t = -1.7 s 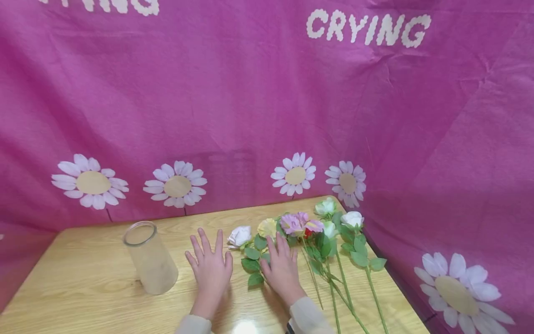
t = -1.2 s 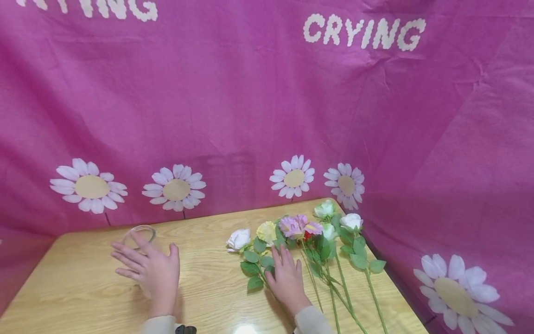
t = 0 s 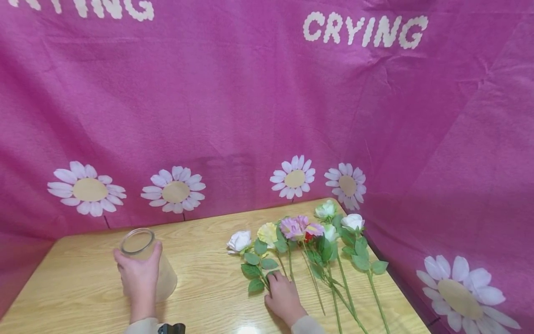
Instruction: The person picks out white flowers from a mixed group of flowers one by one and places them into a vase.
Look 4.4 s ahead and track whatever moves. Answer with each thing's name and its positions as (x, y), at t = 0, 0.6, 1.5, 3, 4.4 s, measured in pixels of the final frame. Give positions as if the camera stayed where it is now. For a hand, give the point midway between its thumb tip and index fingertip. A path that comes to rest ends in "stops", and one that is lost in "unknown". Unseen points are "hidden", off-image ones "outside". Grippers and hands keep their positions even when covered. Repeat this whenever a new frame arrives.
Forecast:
clear glass vase: (150, 264) (152, 266) (195, 275) (202, 278) (201, 278)
large white rose: (255, 264) (256, 265) (256, 264) (254, 234) (233, 193)
left hand: (145, 241) (151, 241) (199, 251) (205, 254) (206, 254)
right hand: (272, 280) (274, 288) (275, 288) (270, 260) (246, 218)

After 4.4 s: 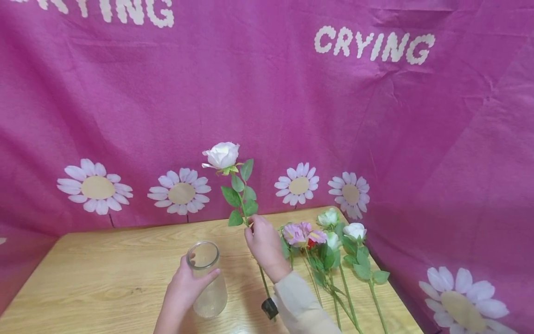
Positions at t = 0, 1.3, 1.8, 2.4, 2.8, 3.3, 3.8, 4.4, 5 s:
large white rose: (240, 197) (221, 163) (209, 152) (198, 146) (197, 159) (201, 206) (197, 220) (164, 230) (164, 230)
right hand: (252, 222) (231, 192) (219, 185) (209, 180) (205, 190) (213, 229) (215, 239) (231, 235) (255, 232)

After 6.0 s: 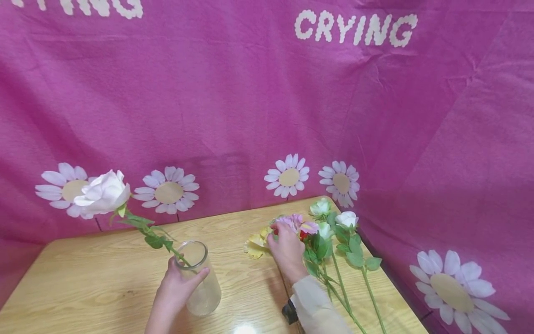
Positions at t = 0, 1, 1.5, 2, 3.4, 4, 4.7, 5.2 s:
right hand: (273, 228) (299, 228) (309, 230) (318, 231) (349, 246) (354, 264) (364, 271) (363, 274)

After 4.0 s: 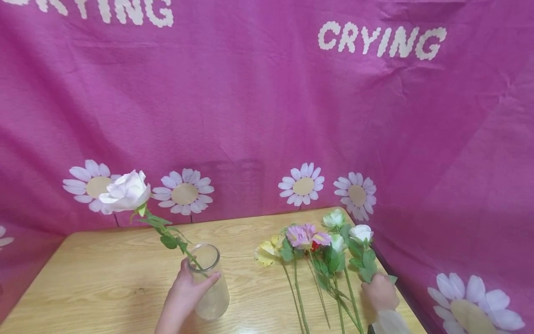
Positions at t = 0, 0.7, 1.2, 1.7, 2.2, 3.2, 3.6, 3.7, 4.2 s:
smaller white rose: (371, 270) (373, 274) (373, 274) (370, 272) (369, 258) (346, 230) (338, 222) (336, 220) (321, 209)
right hand: (367, 280) (378, 288) (376, 290) (375, 291) (374, 276) (354, 247) (344, 240) (341, 238) (327, 228)

